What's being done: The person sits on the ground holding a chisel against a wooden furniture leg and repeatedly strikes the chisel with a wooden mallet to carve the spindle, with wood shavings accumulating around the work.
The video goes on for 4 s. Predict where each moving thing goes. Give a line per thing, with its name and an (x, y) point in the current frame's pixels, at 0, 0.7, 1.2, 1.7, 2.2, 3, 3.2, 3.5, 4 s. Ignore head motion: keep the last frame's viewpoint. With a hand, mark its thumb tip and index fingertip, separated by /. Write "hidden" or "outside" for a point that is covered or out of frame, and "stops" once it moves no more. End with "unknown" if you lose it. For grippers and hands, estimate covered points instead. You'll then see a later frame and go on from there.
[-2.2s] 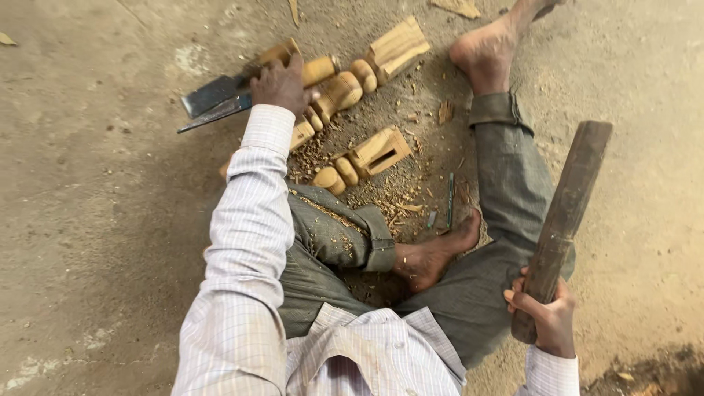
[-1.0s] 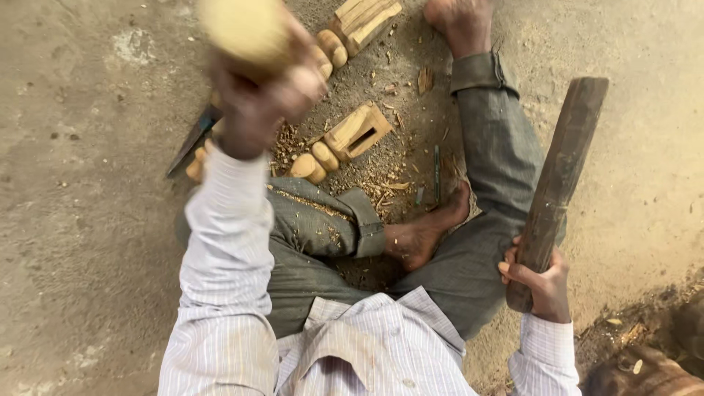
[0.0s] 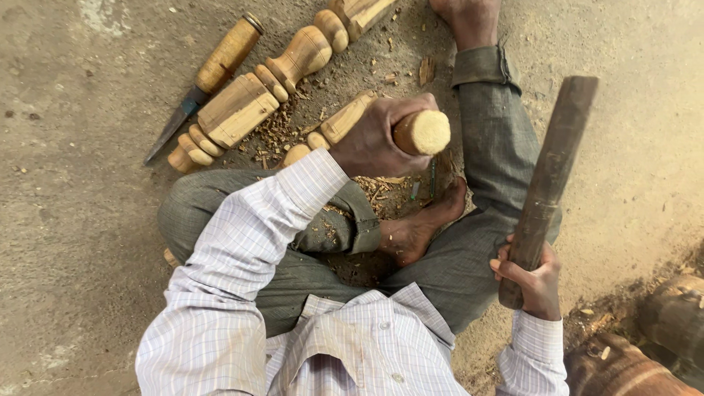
dark wooden mallet bar: (547, 189) (673, 112) outside (539, 140) (525, 160) (505, 121) (504, 126) outside outside
wide-blade chisel with wooden handle: (415, 134) (412, 128) (413, 122) (417, 117) (433, 106) (426, 112) (423, 114) (417, 120) (411, 124)
left hand: (436, 158)/(437, 127) (427, 147)/(424, 121) (427, 141)/(426, 118) (431, 137)/(433, 111) (451, 134)/(460, 88) (443, 131)/(444, 102) (443, 134)/(446, 106) (438, 142)/(443, 105) (429, 143)/(428, 116)
right hand: (496, 262)/(511, 238) (538, 264)/(564, 229) (545, 256)/(585, 243) (502, 254)/(524, 224) (484, 256)/(504, 232) (520, 240)/(544, 206) (500, 238)/(529, 207) (536, 235)/(563, 210) (516, 236)/(548, 200)

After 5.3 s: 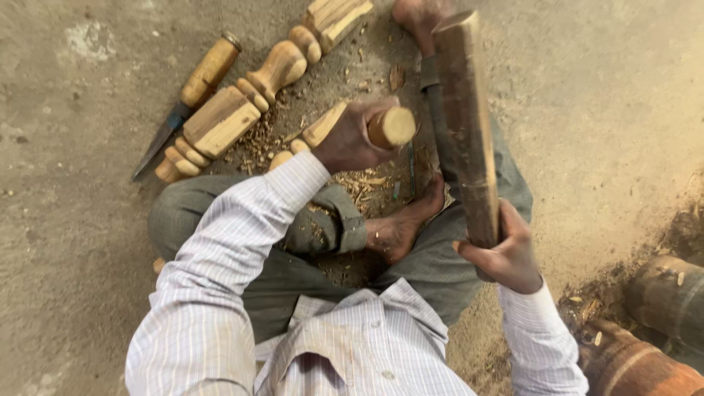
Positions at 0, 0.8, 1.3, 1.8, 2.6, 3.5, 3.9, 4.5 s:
dark wooden mallet bar: (470, 132) (445, 149) (465, 200) (459, 202) (488, 183) (482, 134) (427, 147) (444, 140)
wide-blade chisel with wooden handle: (385, 129) (375, 130) (400, 114) (382, 125) (389, 151) (385, 139) (380, 137) (379, 132)
left hand: (401, 152)/(403, 120) (397, 150)/(403, 125) (404, 131)/(409, 89) (403, 147)/(393, 121) (393, 169)/(395, 150) (394, 156)/(396, 140) (388, 154)/(393, 149) (394, 146)/(399, 128)
right hand: (466, 243)/(483, 219) (474, 228)/(485, 189) (440, 279)/(455, 259) (431, 279)/(448, 261) (448, 274)/(466, 250) (457, 240)/(480, 211) (456, 229)/(472, 208) (473, 240)/(493, 210)

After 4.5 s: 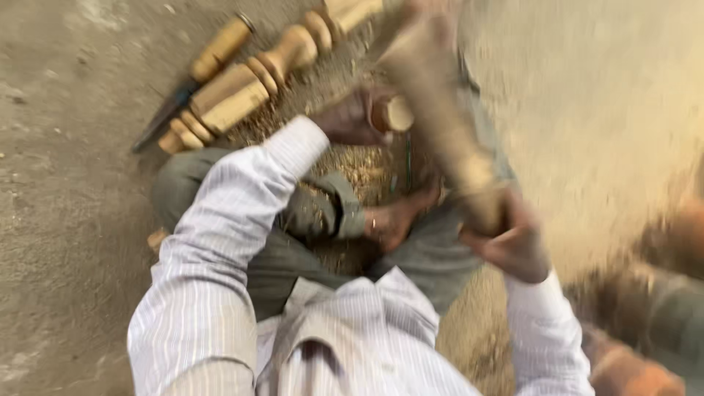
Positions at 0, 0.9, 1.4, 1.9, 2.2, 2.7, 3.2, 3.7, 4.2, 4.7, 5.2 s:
dark wooden mallet bar: (445, 132) (498, 170) (440, 136) (472, 130) (466, 188) (457, 187) (456, 183) (453, 179) (487, 201) (505, 214) (510, 195)
wide-blade chisel with wooden handle: (388, 116) (412, 121) (395, 114) (401, 108) (374, 41) (172, 36) (177, 25) stops
turned wooden leg with mortise slot: (332, 104) (332, 104) (332, 104) (332, 104) (332, 104) (332, 104) (344, 130) (358, 162) (343, 154) (330, 144) (332, 146)
left hand: (397, 136)/(403, 117) (408, 143)/(422, 123) (401, 135)/(412, 126) (408, 132)/(410, 120) (400, 84)/(386, 43) (233, 18)/outside (309, 146)/(291, 112) (322, 170)/(305, 137) (313, 165)/(293, 124) (319, 161)/(299, 138) (327, 151)/(321, 149)
right hand: (468, 228)/(488, 199) (452, 251)/(472, 227) (468, 220)/(481, 196) (466, 226)/(482, 196) (435, 258)/(450, 242) (430, 255)/(442, 234) (425, 255)/(438, 235) (418, 254)/(434, 239) (429, 267)/(445, 247) (448, 282)/(460, 253) (460, 266)/(465, 240)

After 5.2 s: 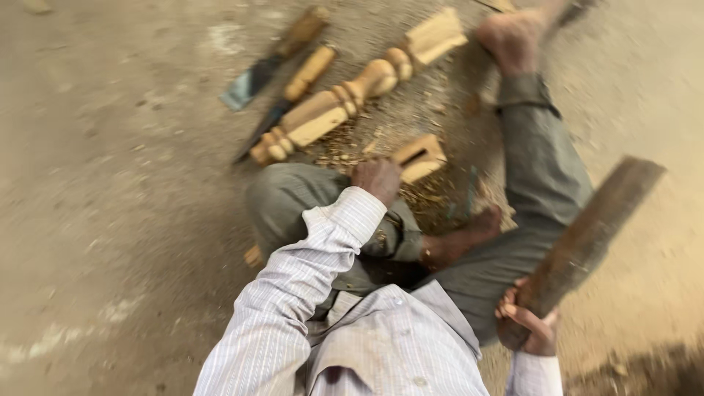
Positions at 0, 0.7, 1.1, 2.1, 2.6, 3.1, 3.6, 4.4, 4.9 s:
dark wooden mallet bar: (581, 244) (572, 248) (573, 244) (573, 258) (571, 254) (630, 230) (611, 173) (570, 244) (697, 234)
narrow chisel with metal-ringed handle: (286, 101) (294, 88) (280, 54) (465, 170) (466, 181) (459, 169) (465, 165) (487, 159) (491, 155)
turned wooden leg with mortise slot: (398, 171) (434, 141) stops
left hand: (392, 172)/(386, 169) (312, 96)/(289, 73) (292, 32)/(289, 17) (476, 199)/(485, 176) (479, 213)/(475, 192) (471, 196)/(476, 181) (471, 185)/(476, 171) (495, 178)/(497, 166) (494, 170)/(495, 165)
right hand: (512, 308)/(521, 281) (514, 305)/(518, 280) (522, 318)/(517, 282) (509, 321)/(515, 293) (505, 315)/(514, 290) (536, 307)/(559, 282) (591, 296)/(615, 278) (506, 307)/(522, 285) (559, 301)/(580, 276)

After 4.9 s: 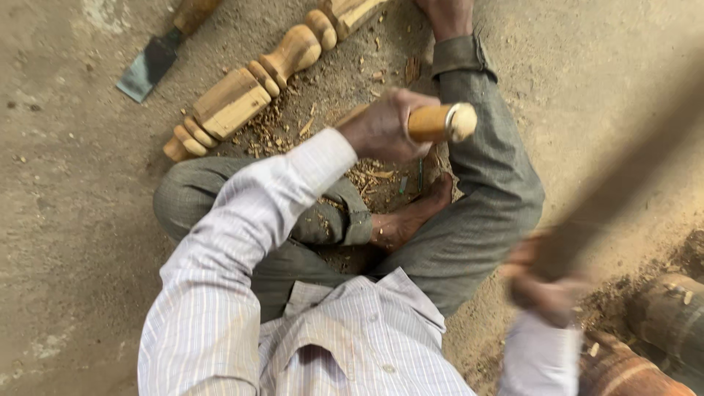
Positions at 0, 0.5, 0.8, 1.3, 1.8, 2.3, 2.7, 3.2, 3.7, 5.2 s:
dark wooden mallet bar: (627, 181) (576, 134) (698, 243) (498, 198) (499, 193) (493, 194) (509, 191) (525, 125) (509, 152) (553, 146)
narrow chisel with metal-ringed handle: (425, 123) (429, 107) (433, 105) (404, 123) (415, 122) (414, 119) (423, 121) (425, 113) (409, 128) (424, 116)
left hand: (433, 138)/(433, 133) (429, 128)/(437, 117) (428, 126)/(437, 111) (422, 147)/(420, 134) (428, 130)/(420, 113) (438, 135)/(434, 119) (436, 137)/(433, 125) (432, 138)/(439, 121) (423, 148)/(425, 132) (429, 133)/(439, 118)
right hand: (507, 263)/(525, 235) (520, 249)/(538, 222) (539, 234)/(562, 198) (459, 265)/(473, 246) (454, 265)/(468, 244) (450, 264)/(467, 244) (466, 270)/(480, 248) (510, 240)/(526, 220) (487, 246)/(502, 215) (532, 260)/(546, 229)

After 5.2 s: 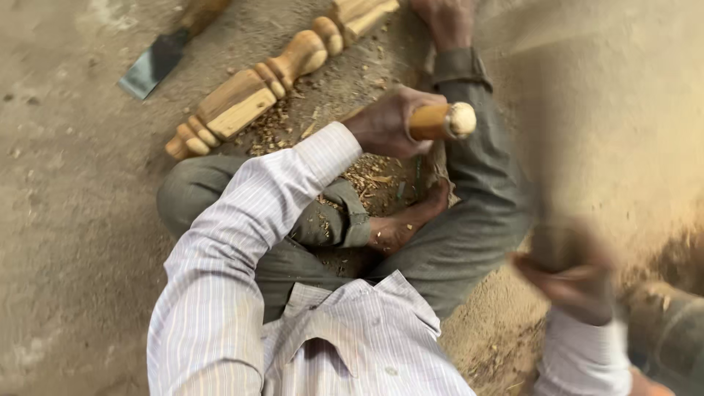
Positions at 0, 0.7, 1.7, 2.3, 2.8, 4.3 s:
dark wooden mallet bar: (547, 154) (660, 243) (579, 169) (679, 267) (504, 178) (682, 250)
narrow chisel with metal-ringed handle: (426, 122) (431, 114) (428, 119) (430, 111) (408, 121) (436, 105)
left hand: (430, 138)/(440, 124) (435, 131)/(443, 118) (434, 138)/(431, 123) (432, 131)/(439, 119) (437, 138)/(429, 120) (447, 123)/(452, 109)
right hand: (526, 263)/(540, 233) (551, 258)/(579, 217) (496, 274)/(518, 251) (603, 271)/(653, 237) (470, 272)/(492, 243) (617, 259)/(627, 244)

